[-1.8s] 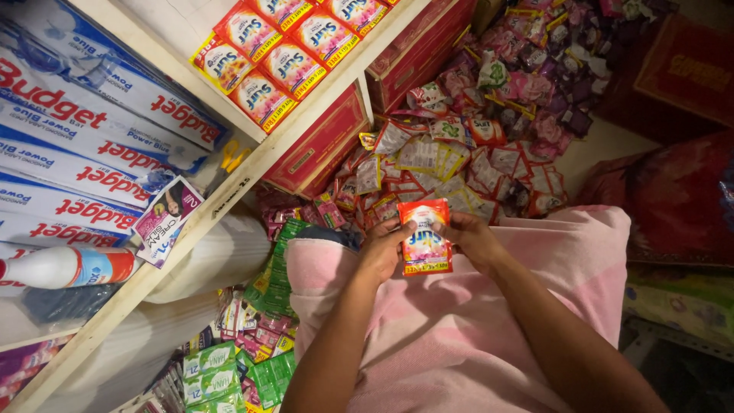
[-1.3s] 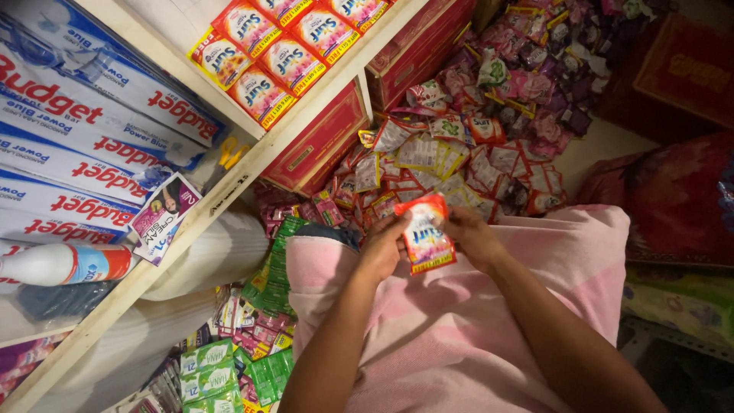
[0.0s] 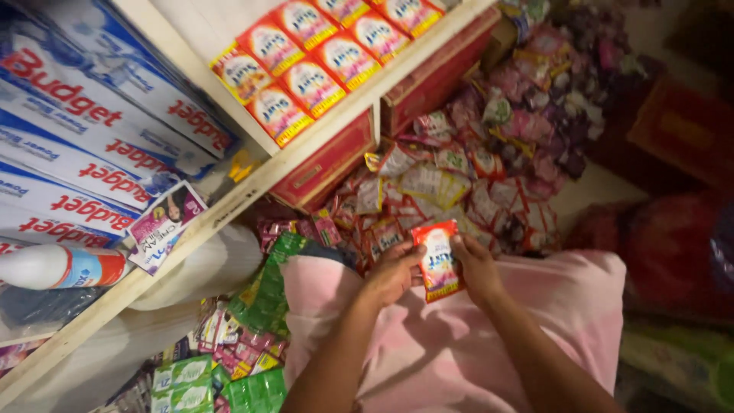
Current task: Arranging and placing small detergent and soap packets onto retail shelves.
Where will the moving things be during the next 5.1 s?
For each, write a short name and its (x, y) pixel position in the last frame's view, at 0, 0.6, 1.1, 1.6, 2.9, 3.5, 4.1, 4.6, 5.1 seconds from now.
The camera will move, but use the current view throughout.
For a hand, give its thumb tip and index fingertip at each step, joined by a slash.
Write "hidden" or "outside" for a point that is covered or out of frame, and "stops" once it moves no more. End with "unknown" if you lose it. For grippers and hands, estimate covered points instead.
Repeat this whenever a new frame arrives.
red Surf detergent sachet: (438, 260) (425, 150) (391, 43) (378, 44) (389, 33) stops
red Surf detergent sachet: hidden hidden hidden hidden hidden (446, 235) (433, 266) (437, 275) (452, 269)
left hand: (423, 247)/(431, 245) (401, 225)/(412, 221) (405, 229)/(414, 225) (409, 230)/(418, 228) (432, 252)/(427, 245) (427, 241)/(406, 214) (433, 272)/(434, 256) (436, 279)/(436, 274) (445, 290)/(445, 274)
right hand: (456, 239)/(451, 250) (449, 128)/(446, 144) (403, 21)/(401, 22) (377, 28)/(386, 16) (436, 180)/(439, 175) (469, 241)/(485, 231) (436, 275)/(434, 269) (459, 258)/(456, 250) (468, 250)/(462, 253)

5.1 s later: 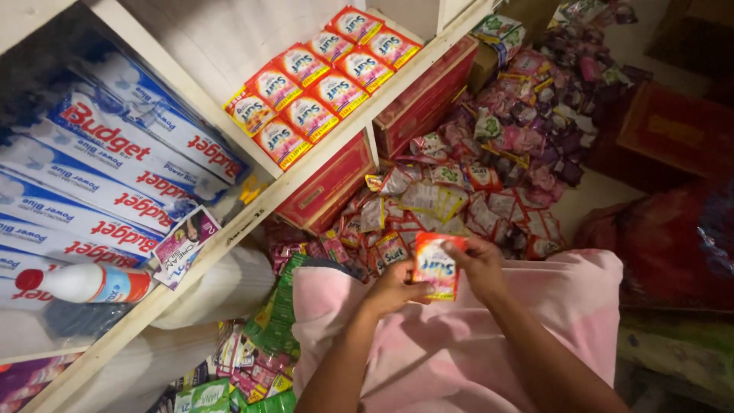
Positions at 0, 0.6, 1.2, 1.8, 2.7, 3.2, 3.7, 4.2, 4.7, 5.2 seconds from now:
red Surf detergent sachet: (437, 266) (435, 269) (428, 262) (432, 258) (438, 263) (429, 242) (393, 163) (343, 64) hidden hidden
left hand: (432, 286)/(432, 272) (424, 265)/(427, 256) (416, 253)/(420, 247) (427, 266)/(426, 265) (430, 265)/(427, 261) (420, 250)/(416, 236) (390, 193)/(373, 171) (405, 204)/(398, 192) stops
right hand: (448, 247)/(444, 251) (441, 258)/(437, 246) (431, 266)/(427, 263) (440, 255)/(436, 251) (457, 243)/(452, 255) (447, 222)/(440, 233) (406, 144)/(403, 147) (335, 23)/(340, 32) (314, 21)/(319, 26) (343, 79)/(347, 76)

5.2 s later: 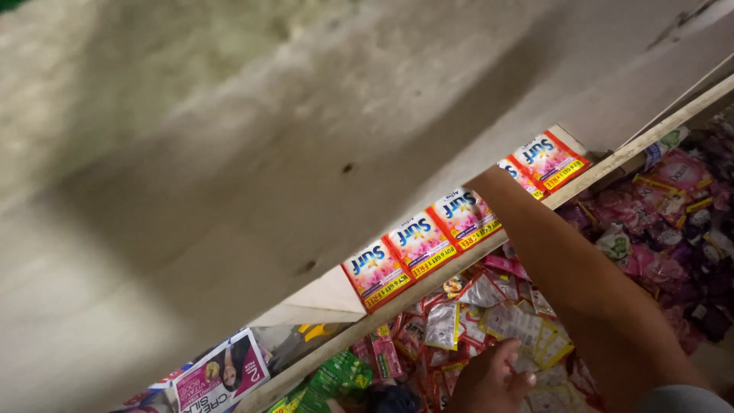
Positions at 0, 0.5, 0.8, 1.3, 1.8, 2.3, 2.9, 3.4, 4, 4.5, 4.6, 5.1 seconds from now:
left hand: (530, 380)/(512, 343) (534, 385)/(517, 349) outside/(523, 366) outside/(523, 382) (532, 389)/(500, 384) (516, 405)/(521, 392) outside outside outside outside outside outside
right hand: (474, 181)/(478, 175) (415, 126)/(422, 109) (441, 157)/(447, 135) (503, 300)/(503, 291) (519, 338)/(513, 331) outside outside outside outside outside outside outside

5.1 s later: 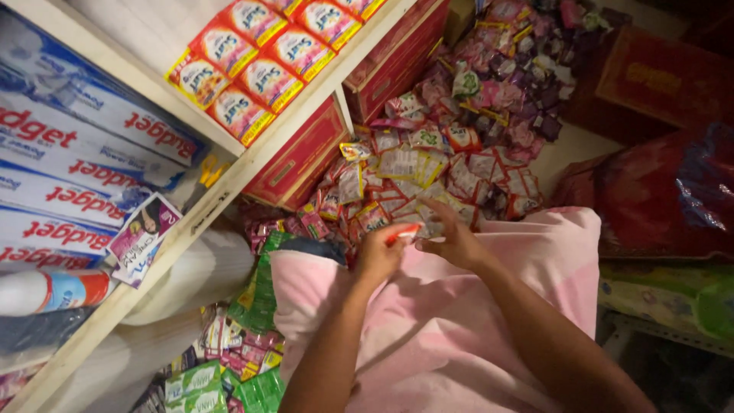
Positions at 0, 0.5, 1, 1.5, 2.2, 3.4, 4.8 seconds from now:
red Surf detergent sachet: (403, 235) (409, 237) (402, 237) (405, 238) (395, 232) (407, 237) outside
left hand: (408, 240)/(412, 226) (406, 229)/(409, 224) (387, 217)/(389, 213) (397, 233)/(392, 223) (400, 238)/(397, 221) (397, 222)/(409, 222) (396, 229)/(393, 223)
right hand: (416, 245)/(417, 201) (429, 213)/(425, 217) (412, 243)/(409, 238) (416, 242)/(410, 234) (419, 244)/(410, 229) (425, 213)/(418, 215) outside

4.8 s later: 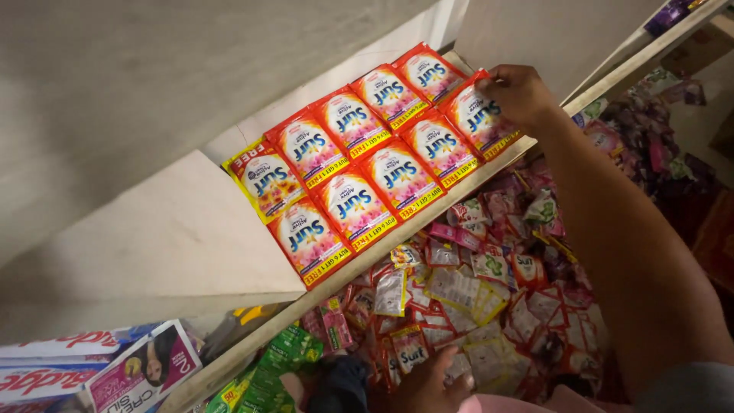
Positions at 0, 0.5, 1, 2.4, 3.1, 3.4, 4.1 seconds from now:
red Surf detergent sachet: (481, 115) (465, 116) (505, 121) stops
yellow Surf detergent sachet: hidden hidden hidden hidden (481, 355) outside outside
left hand: (468, 376)/(454, 351) (468, 379)/(454, 354) (470, 379)/(454, 346) (448, 382)/(449, 364) (467, 383)/(462, 367) outside/(471, 409) (492, 411)/(491, 398)
right hand: (477, 84)/(480, 93) (453, 116)/(455, 103) (453, 125)/(465, 95) (400, 303)/(400, 285) (526, 363)/(517, 353) outside/(527, 391) outside/(512, 402)

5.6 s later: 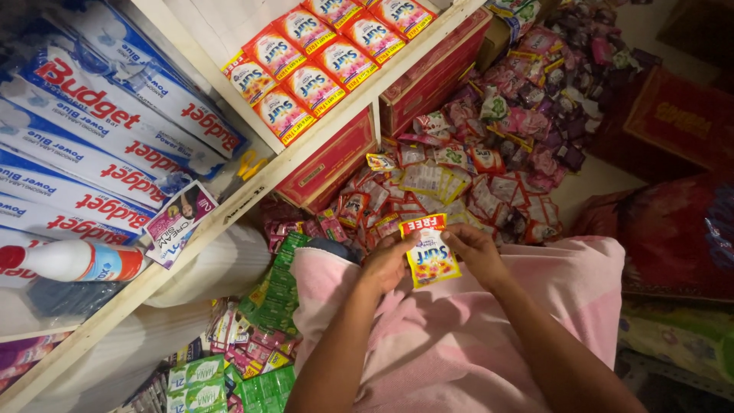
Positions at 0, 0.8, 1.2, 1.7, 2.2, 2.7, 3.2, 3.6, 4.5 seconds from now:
yellow Surf detergent sachet: (430, 250) (430, 251) (432, 230) (448, 248) (448, 242) (443, 237) (435, 248) (436, 265) (439, 247)
left hand: (415, 234)/(421, 233) (403, 224)/(419, 228) (391, 223)/(403, 215) (436, 253)/(441, 247) (435, 251)/(441, 247) (417, 233)/(433, 235) (417, 238)/(420, 230) (413, 234)/(416, 238) (431, 250)/(416, 224)
right hand: (446, 235)/(441, 239) (445, 233)/(441, 238) (452, 229)/(446, 229) (466, 224)/(462, 219) (462, 230)/(454, 228) (462, 225)/(454, 222) (459, 252)/(452, 233) (438, 257)/(431, 261) (456, 232)/(449, 237)

